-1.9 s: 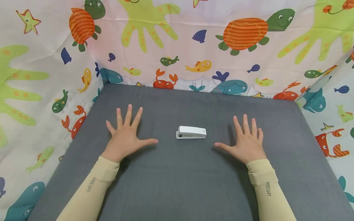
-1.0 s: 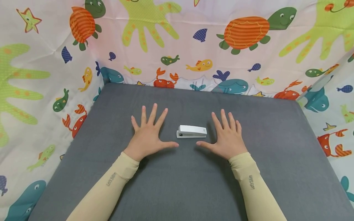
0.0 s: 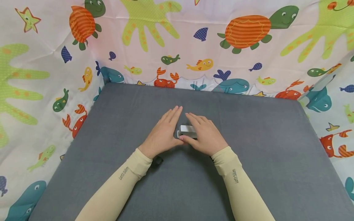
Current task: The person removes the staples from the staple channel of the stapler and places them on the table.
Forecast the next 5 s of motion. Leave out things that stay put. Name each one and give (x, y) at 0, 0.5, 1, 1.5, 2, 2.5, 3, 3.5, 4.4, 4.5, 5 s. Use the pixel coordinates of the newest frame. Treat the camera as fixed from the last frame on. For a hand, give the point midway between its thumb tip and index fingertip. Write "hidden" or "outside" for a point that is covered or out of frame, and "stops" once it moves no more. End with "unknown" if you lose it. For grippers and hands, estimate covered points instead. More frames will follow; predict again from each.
white stapler: (188, 131) (188, 131) (184, 129) (183, 129) (183, 130) (185, 129) (187, 130) (191, 131) (196, 131) stops
left hand: (185, 125) (186, 127) (185, 133) stops

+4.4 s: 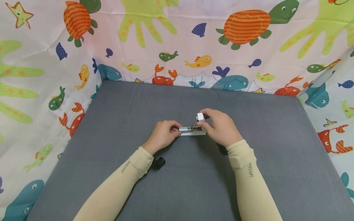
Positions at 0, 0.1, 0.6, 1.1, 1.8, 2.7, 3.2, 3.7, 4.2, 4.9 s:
white stapler: (194, 129) (194, 129) (197, 129) (199, 129) (202, 129) (204, 128) (205, 128) (205, 128) (202, 129) (217, 126)
right hand: (199, 120) (199, 119) (205, 119) (209, 119) (219, 119) (226, 123) (226, 125) (227, 123) (209, 118) (191, 129)

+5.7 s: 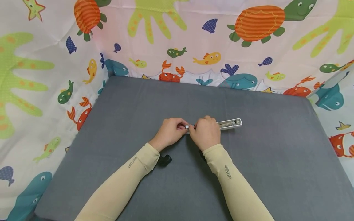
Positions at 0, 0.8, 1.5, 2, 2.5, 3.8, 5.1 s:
white stapler: (225, 125) (224, 125) (224, 125) (224, 125) (224, 125) (224, 125) (212, 128)
strip of silver staples: hidden hidden hidden hidden (190, 126) (191, 124) (236, 120)
right hand: (195, 129) (194, 129) (194, 128) (194, 128) (194, 127) (194, 126) (235, 123)

